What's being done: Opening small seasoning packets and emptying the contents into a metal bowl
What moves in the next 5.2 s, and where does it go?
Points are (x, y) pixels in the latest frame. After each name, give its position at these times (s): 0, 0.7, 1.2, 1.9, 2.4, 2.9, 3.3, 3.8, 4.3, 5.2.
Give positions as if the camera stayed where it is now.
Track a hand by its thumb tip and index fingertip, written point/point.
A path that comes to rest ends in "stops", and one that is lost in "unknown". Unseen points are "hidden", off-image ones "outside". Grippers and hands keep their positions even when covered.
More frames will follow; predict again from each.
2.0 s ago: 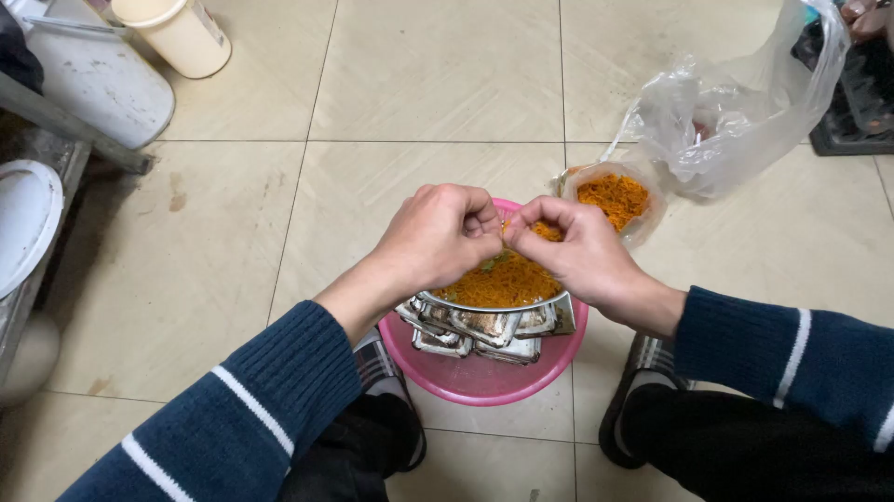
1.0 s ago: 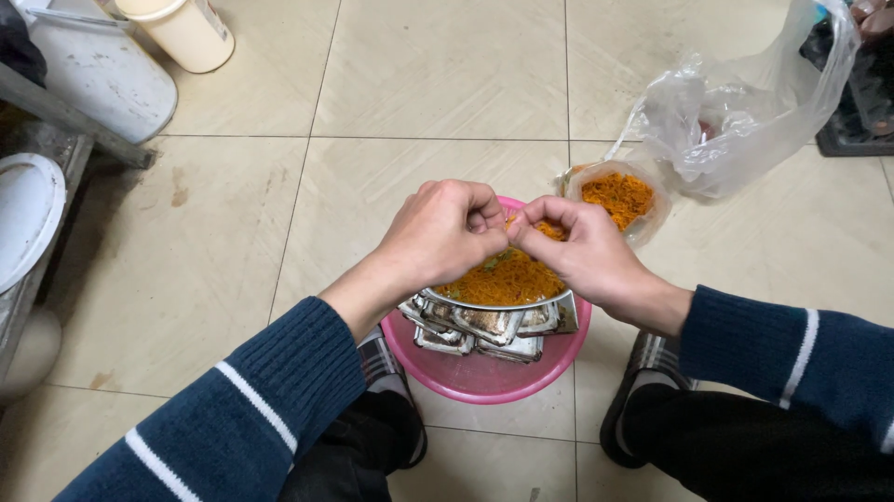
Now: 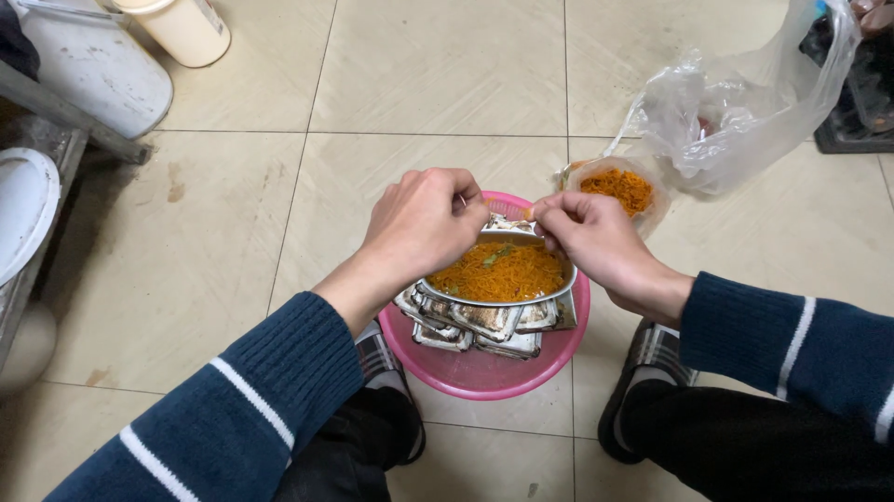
small clump of orange shreds: (528, 213) (521, 219) (520, 231) (514, 239) (534, 237) (519, 243) (514, 248) (526, 244) (514, 239) (521, 239)
left hand: (473, 214)/(475, 225) (472, 219)/(474, 233) (497, 239)/(500, 233) (485, 225)/(480, 235) (478, 221)/(472, 236) (495, 242)/(499, 234) (493, 225)/(492, 238) (493, 236)/(494, 237) (496, 233)/(487, 243) (479, 223)/(473, 239)
right hand: (542, 216)/(529, 222) (527, 214)/(517, 227) (531, 237)/(507, 207) (526, 241)/(503, 229) (541, 221)/(515, 221) (527, 228)/(502, 217) (521, 240)/(501, 218) (537, 227)/(509, 206) (522, 242)/(504, 216) (533, 231)/(513, 228)

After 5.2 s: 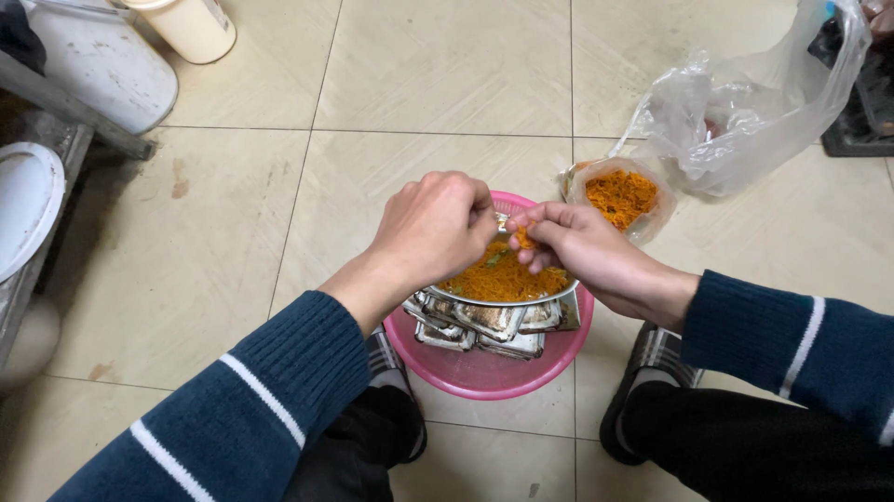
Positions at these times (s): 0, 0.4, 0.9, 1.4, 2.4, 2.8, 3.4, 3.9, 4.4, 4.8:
small clump of orange shreds: (524, 237) (520, 239) (513, 238) (523, 233) (519, 231) (522, 222) (514, 226) (528, 219) (515, 224) (510, 219)
left hand: (482, 221)/(476, 236) (482, 233)/(478, 242) (493, 225)/(488, 240) (482, 222)/(477, 245) (493, 236)/(485, 251) (503, 242)/(491, 251) (492, 231)/(489, 238) (488, 223)/(488, 242) (503, 243)/(496, 245) (499, 233)/(493, 245)
right hand: (536, 229)/(516, 225) (526, 230)/(514, 213) (523, 229)/(505, 219) (535, 225)/(512, 210) (527, 230)/(511, 214) (520, 231)/(514, 205) (531, 228)/(507, 221) (537, 212)/(523, 217) (523, 222)/(517, 218) (520, 223)/(515, 223)

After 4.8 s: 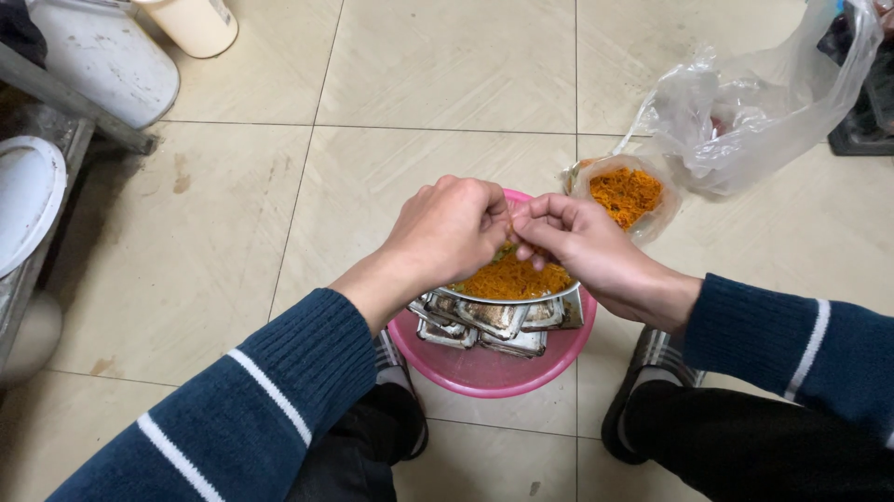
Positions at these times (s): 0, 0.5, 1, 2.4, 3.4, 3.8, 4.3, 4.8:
left hand: (500, 231)/(494, 243) (497, 220)/(494, 234) (496, 217)/(494, 221) (475, 225)/(493, 239) (484, 230)/(483, 242) (494, 227)/(493, 221) (493, 221)/(489, 232) (502, 219)/(494, 239)

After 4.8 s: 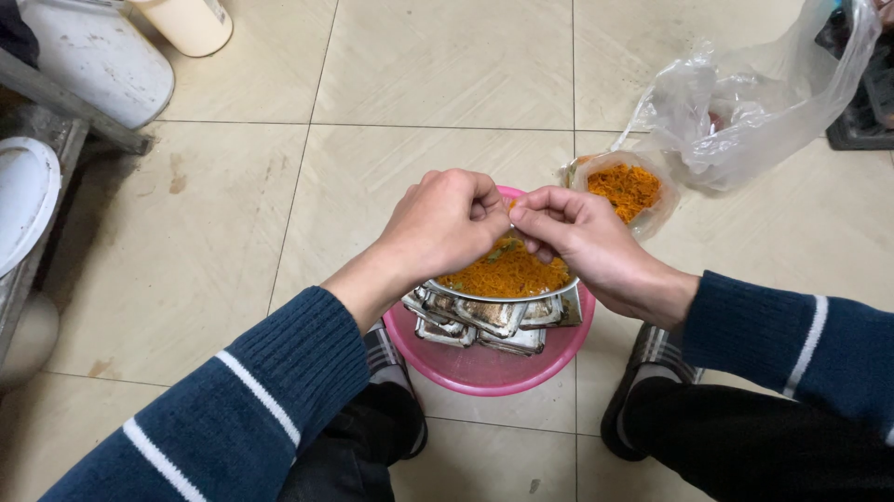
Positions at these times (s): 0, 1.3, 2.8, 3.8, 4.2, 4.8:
left hand: (499, 218)/(491, 237) (502, 220)/(499, 224) (490, 203)/(489, 208) (485, 213)/(485, 223) (489, 218)/(486, 225) (486, 203)/(488, 215)
right hand: (519, 217)/(509, 217) (519, 227)/(513, 224) (537, 218)/(527, 228) (519, 230)/(526, 233) (508, 224)/(502, 234) (515, 216)/(510, 222)

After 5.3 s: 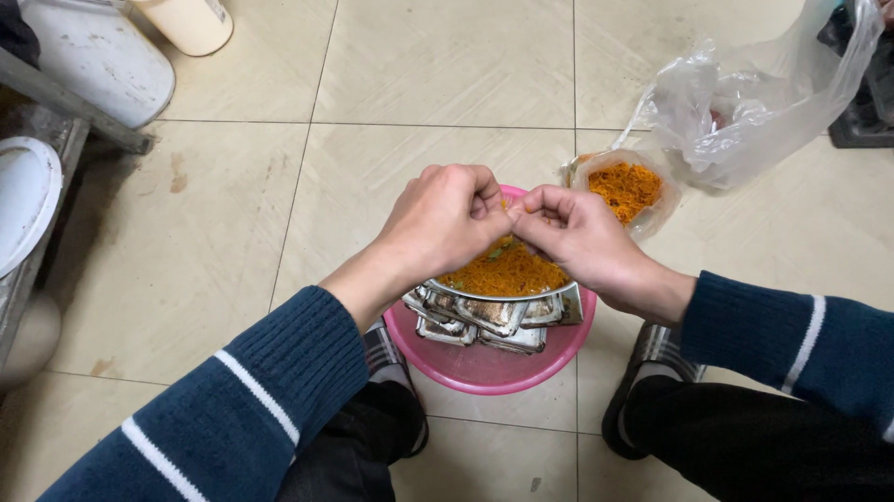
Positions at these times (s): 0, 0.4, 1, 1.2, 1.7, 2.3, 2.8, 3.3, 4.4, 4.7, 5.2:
small clump of orange shreds: (507, 205) (514, 203) (514, 208) (550, 215) (543, 225) (536, 238) (519, 240) (514, 232) (513, 217) (513, 212) (559, 221)
left hand: (498, 220)/(492, 227) (504, 215)/(498, 222) (480, 213)/(484, 216) (480, 211)/(485, 220) (482, 220)/(480, 228) (491, 228)/(487, 230) (496, 237)/(492, 241) (492, 218)/(486, 229) (487, 233)/(484, 240) stops
right hand: (511, 218)/(511, 220) (519, 220)/(508, 217) (529, 217)/(523, 222) (523, 224)/(526, 222) (545, 196)/(519, 211) (545, 202)/(515, 202) (524, 230)/(506, 198) (527, 237)/(509, 218) (529, 218)/(518, 232) (526, 214)/(521, 235) (526, 230)/(527, 232)

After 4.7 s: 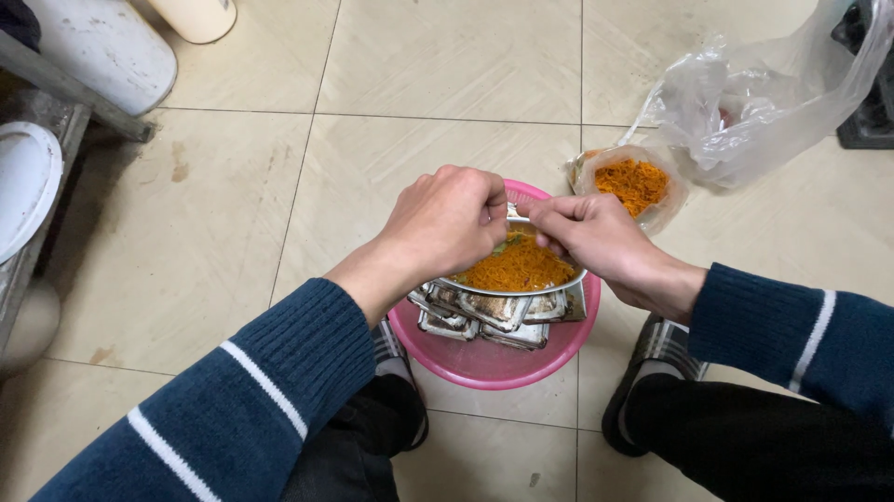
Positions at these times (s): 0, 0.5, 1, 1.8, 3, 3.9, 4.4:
small clump of orange shreds: (520, 208) (565, 218) (541, 231) (537, 208) (516, 206) (523, 203) (513, 199)
left hand: (493, 226)/(487, 235) (497, 228)/(489, 238) (494, 220)/(495, 224) (492, 211)/(486, 227) (502, 215)/(501, 223) (490, 210)/(491, 222) (504, 211)/(504, 212)
right hand: (532, 210)/(527, 231) (532, 226)/(533, 229) (551, 201)/(521, 209) (548, 211)/(533, 205) (525, 218)/(516, 221) (540, 210)/(528, 216) (527, 212)/(513, 218)

